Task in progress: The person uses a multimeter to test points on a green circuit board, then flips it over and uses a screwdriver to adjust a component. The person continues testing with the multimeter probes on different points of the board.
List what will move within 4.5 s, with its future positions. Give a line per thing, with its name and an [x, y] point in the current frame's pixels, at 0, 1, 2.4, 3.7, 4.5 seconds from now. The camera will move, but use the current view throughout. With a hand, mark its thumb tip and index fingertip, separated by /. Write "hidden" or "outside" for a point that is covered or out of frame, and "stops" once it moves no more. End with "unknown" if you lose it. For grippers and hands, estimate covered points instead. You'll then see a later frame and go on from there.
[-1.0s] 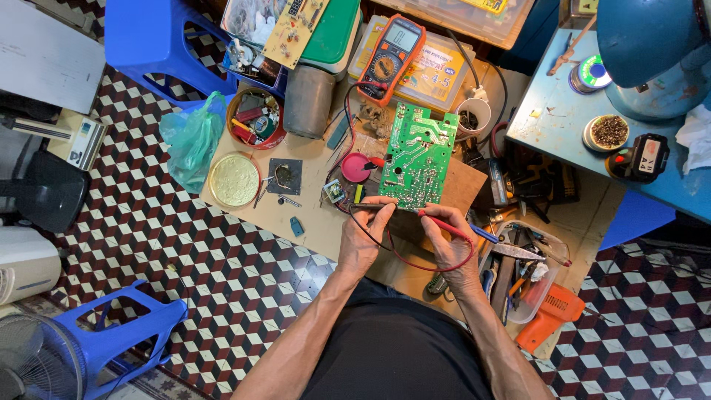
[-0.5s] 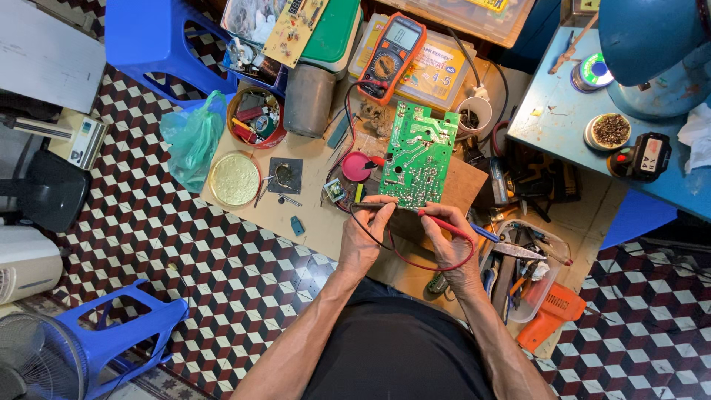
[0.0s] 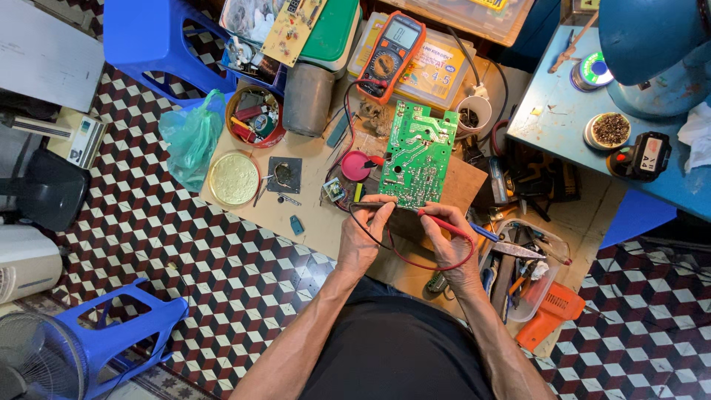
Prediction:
black multimeter probe: [372, 204] [374, 203] [374, 202] [380, 197] [388, 192]
left hand: [389, 206]/[391, 201] [391, 205]/[391, 200] [392, 205]/[392, 201] [398, 198]/[395, 195] [404, 195]/[402, 189]

